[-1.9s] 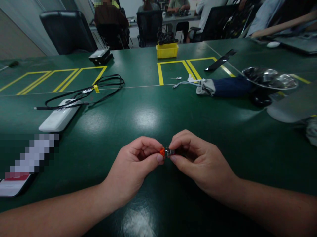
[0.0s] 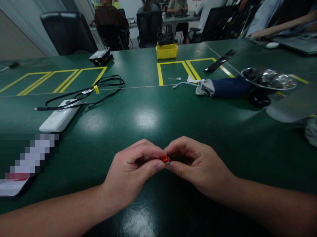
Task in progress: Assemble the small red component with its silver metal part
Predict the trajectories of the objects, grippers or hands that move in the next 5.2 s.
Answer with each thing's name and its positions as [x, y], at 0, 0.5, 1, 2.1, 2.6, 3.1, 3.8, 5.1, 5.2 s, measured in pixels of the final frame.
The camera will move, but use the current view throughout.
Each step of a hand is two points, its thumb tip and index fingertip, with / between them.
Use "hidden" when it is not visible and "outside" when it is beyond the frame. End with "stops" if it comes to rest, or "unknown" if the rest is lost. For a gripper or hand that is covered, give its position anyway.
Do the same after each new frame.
small red plastic component: [165, 159] [170, 153] [165, 156] [161, 152] [159, 151] [161, 152] [160, 147] [163, 155] [163, 154]
small silver metal part: [168, 161] [170, 150] [169, 156] [171, 149] [173, 150] [173, 151] [173, 149] [169, 155] [169, 156]
left hand: [163, 164]/[165, 157] [160, 161]/[157, 144] [163, 158]/[162, 157] [159, 152]/[161, 150] [157, 151]/[157, 148] [159, 151]/[159, 148] [158, 148]/[158, 144] [164, 156]/[161, 148] [164, 157]/[161, 149]
right hand: [170, 166]/[166, 154] [172, 161]/[171, 150] [175, 162]/[171, 160] [172, 156]/[175, 146] [173, 155]/[178, 146] [172, 155]/[176, 147] [173, 153]/[176, 146] [172, 160]/[170, 155] [172, 160]/[171, 156]

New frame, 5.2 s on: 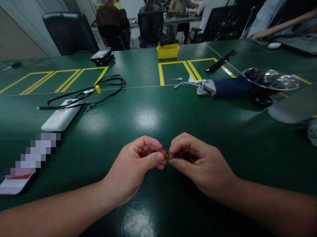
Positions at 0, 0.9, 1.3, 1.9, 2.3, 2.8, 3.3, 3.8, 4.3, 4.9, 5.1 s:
small red plastic component: [164, 154] [165, 157] [163, 157] [163, 152] [163, 151] [162, 150] [164, 152] [165, 158] [167, 171] [165, 160] [161, 156]
small silver metal part: [170, 155] [169, 158] [169, 159] [172, 152] [173, 152] [174, 151] [172, 152] [170, 157] [172, 170] [170, 161] [171, 158]
left hand: [165, 156]/[162, 149] [166, 159]/[164, 155] [164, 161]/[163, 156] [161, 153]/[164, 149] [162, 153]/[165, 149] [162, 152]/[163, 148] [164, 154]/[162, 150] [167, 158]/[165, 155] [169, 179]/[168, 140] [167, 163]/[165, 150] [163, 159]/[164, 151]
right hand: [173, 160]/[172, 156] [176, 160]/[170, 158] [177, 160]/[172, 159] [175, 156]/[171, 151] [174, 156]/[171, 151] [175, 155]/[172, 149] [174, 157]/[173, 151] [175, 161]/[171, 157] [175, 173]/[169, 169] [176, 164]/[170, 160] [176, 162]/[171, 157]

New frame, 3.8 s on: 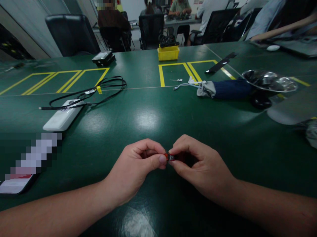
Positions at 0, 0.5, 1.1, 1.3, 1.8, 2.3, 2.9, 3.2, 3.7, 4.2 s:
small red plastic component: [166, 157] [168, 170] [166, 159] [162, 156] [163, 160] [163, 158] [162, 153] [163, 154] [164, 155] [165, 157]
small silver metal part: [171, 157] [172, 169] [171, 161] [171, 158] [171, 158] [172, 154] [171, 155] [170, 155] stops
left hand: [167, 158]/[166, 155] [169, 178]/[168, 141] [167, 163]/[166, 150] [164, 159]/[164, 151] [163, 162]/[168, 154] [163, 159]/[166, 154] [161, 154]/[162, 150] [163, 155]/[163, 151] [167, 158]/[163, 153] [167, 158]/[160, 155]
right hand: [175, 160]/[172, 157] [175, 173]/[170, 168] [177, 164]/[171, 160] [176, 162]/[171, 156] [174, 162]/[168, 154] [172, 159]/[164, 151] [173, 159]/[166, 152] [173, 160]/[168, 154] [176, 159]/[168, 154] [174, 160]/[167, 156]

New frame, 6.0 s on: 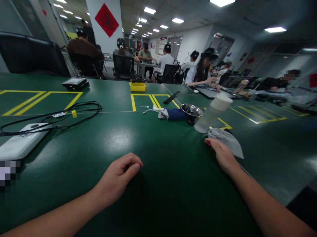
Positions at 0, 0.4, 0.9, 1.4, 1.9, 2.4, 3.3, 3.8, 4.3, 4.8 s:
small red plastic component: [209, 142] hidden hidden hidden [126, 226] [129, 208] [130, 223] [130, 234] [128, 234] [131, 235]
left hand: [138, 165]/[142, 167] [139, 178]/[142, 180] [133, 185]/[138, 187] [125, 207]/[131, 191] outside/[128, 228] [120, 230]/[129, 216] outside/[132, 232] outside/[136, 229] outside/[135, 233] outside/[134, 219]
right hand: [210, 140]/[204, 140] [207, 151]/[203, 149] [206, 150]/[203, 153] [140, 185]/[138, 188] [146, 198]/[141, 183] [132, 211]/[131, 203] outside/[128, 230] outside/[127, 233] outside/[130, 234] outside/[132, 235]

